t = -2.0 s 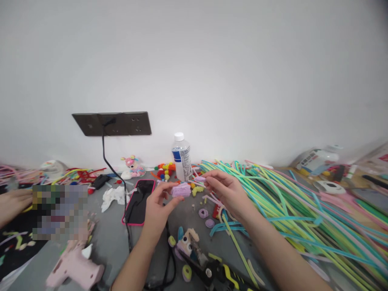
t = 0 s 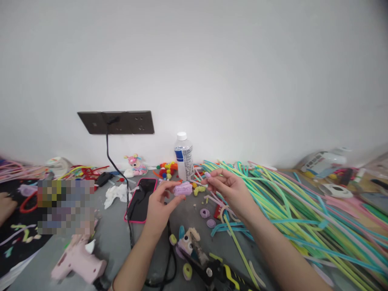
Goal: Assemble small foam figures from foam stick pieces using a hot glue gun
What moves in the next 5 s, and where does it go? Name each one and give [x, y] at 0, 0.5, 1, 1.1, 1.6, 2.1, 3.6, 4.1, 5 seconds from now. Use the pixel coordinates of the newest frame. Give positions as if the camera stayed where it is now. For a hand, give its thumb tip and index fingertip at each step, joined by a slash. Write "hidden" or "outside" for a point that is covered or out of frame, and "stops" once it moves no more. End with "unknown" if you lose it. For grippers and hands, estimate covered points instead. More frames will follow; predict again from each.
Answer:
lilac fuzzy stick bundle: [183, 189] [183, 190] [185, 193] [185, 193] [188, 194] [190, 196] [194, 197] [192, 199] [190, 199]
small lilac stick piece: [208, 175] [205, 175] [188, 189] [189, 189] [190, 191] hidden hidden hidden hidden
left hand: [183, 194]/[180, 184] [183, 194]/[180, 184] [186, 197]/[184, 186] [186, 198]/[185, 188] [187, 199]/[186, 188] [187, 202]/[187, 192] [190, 206]/[189, 192] [187, 204]/[187, 196] [187, 204]/[185, 196]
right hand: [207, 176]/[209, 177] [207, 177]/[210, 178] [194, 192]/[194, 195] [193, 193]/[194, 196] [193, 194]/[195, 196] [192, 200]/[194, 178] [192, 203]/[191, 193] [191, 205]/[190, 193] [192, 204]/[190, 196]

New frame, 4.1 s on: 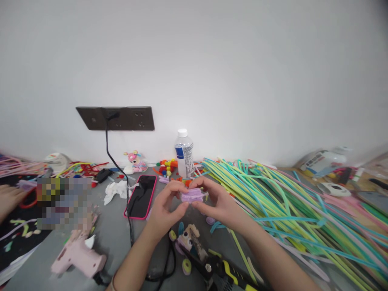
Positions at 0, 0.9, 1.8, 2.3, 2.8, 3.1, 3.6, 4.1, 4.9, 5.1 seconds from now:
lilac fuzzy stick bundle: [192, 196] [190, 196] [188, 193] [189, 194] [185, 190] [171, 195] [45, 238] [47, 240] [169, 182] [172, 185]
pink hot glue gun: [78, 253] [78, 253] [78, 253] [78, 253] [78, 253] [78, 253] [78, 253] [129, 230] [227, 187] [228, 188]
left hand: [187, 201]/[187, 193] [187, 201]/[186, 193] [185, 197]/[184, 191] [186, 199]/[185, 193] [182, 194]/[181, 189] [166, 201]/[163, 196] [31, 249]/[24, 237] [27, 256]/[23, 239] [167, 187]/[163, 182] [167, 192]/[166, 185]
right hand: [191, 202]/[190, 190] [193, 201]/[191, 193] [195, 196]/[191, 189] [195, 197]/[192, 191] [218, 171]/[210, 182] [218, 167]/[215, 179] [154, 202]/[159, 210] [79, 262]/[81, 240] [226, 185]/[227, 210] [228, 187]/[228, 214]

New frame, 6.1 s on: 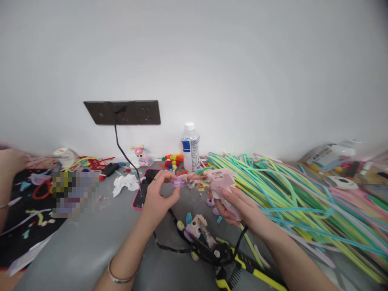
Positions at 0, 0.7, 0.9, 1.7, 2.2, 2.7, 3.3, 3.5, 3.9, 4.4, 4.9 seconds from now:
lilac fuzzy stick bundle: [179, 181] [178, 179] [176, 178] [163, 193] [151, 205] [183, 174] [196, 180] [199, 184] [200, 187] [200, 186] [205, 189]
pink hot glue gun: [221, 186] [224, 185] [225, 184] [81, 239] [85, 248] stops
small lilac stick piece: hidden hidden hidden hidden hidden [206, 176] [215, 173] [210, 181] [202, 183] [202, 183] hidden
right hand: [220, 188]/[213, 204] [222, 190]/[216, 206] [224, 187]/[218, 202] [89, 262]/[89, 241] [168, 176]/[165, 174] [200, 177]/[205, 179] [219, 172]/[217, 174] [212, 179]/[211, 180] [208, 186]/[209, 187] [205, 185]/[208, 187] [207, 192]/[201, 170]

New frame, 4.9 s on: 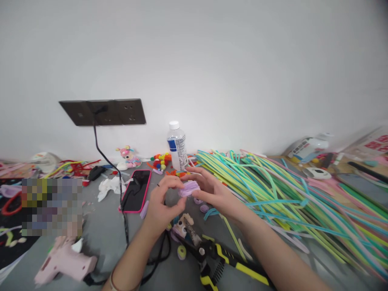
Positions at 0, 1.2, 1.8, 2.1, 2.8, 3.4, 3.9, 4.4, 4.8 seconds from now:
lilac fuzzy stick bundle: [189, 188] [183, 183] [180, 181] [180, 180] [181, 180] [181, 180] stops
left hand: [182, 196]/[184, 189] [177, 189]/[176, 183] [176, 187]/[173, 182] [176, 187]/[173, 181] [176, 187]/[174, 181] [176, 188]/[175, 182] stops
right hand: [190, 192]/[186, 170] [215, 164]/[204, 164] [202, 175]/[188, 187] [192, 191]/[187, 199] [200, 191]/[204, 198] [200, 184]/[207, 182] [194, 190]/[187, 187] [197, 188]/[196, 189] [196, 193]/[194, 196]

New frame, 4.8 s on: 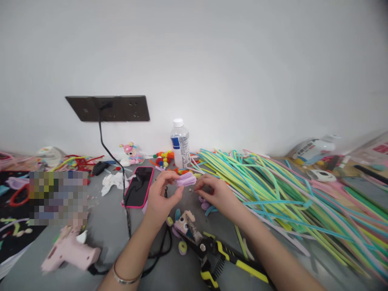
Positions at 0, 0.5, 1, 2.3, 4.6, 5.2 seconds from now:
lilac fuzzy stick bundle: [186, 179] [187, 180] [193, 186] [192, 186] [2, 225] [170, 176]
pink hot glue gun: [71, 248] [71, 248] [71, 248] [71, 248] hidden [218, 174]
left hand: [181, 185]/[180, 180] [181, 186]/[180, 180] [186, 192]/[188, 186] [189, 191]/[188, 182] outside [167, 182]/[168, 175]
right hand: [198, 191]/[196, 193] [198, 183]/[199, 185] [194, 186]/[191, 173] [191, 190]/[191, 167] [81, 212]/[99, 210] [221, 168]/[206, 185]

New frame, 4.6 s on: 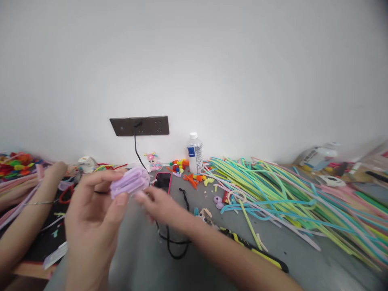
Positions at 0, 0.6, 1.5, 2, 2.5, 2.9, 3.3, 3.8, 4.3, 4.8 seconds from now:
lilac fuzzy stick bundle: [130, 184] [189, 178] [206, 189] [205, 188] [187, 177] [188, 178] [189, 179] [187, 177] [186, 176] [189, 181]
pink hot glue gun: hidden [230, 173] [224, 179] [225, 178] [225, 178] [221, 182] [221, 181] [223, 181] [227, 177] [222, 182]
left hand: [127, 189]/[119, 178] [187, 182]/[188, 176] [204, 194]/[200, 185] [204, 193]/[201, 184] [187, 182]/[183, 175] [189, 184]/[187, 175] [189, 184]/[187, 176] [188, 182]/[184, 175] [186, 181]/[182, 174] [190, 186]/[189, 178]
right hand: [130, 199]/[139, 201] [233, 169]/[221, 183] [207, 194]/[215, 190] [207, 190]/[212, 187] [220, 180]/[217, 193] [217, 184]/[214, 197] [216, 184]/[214, 197] [218, 183]/[217, 198] [222, 179]/[225, 198] [216, 186]/[225, 204]

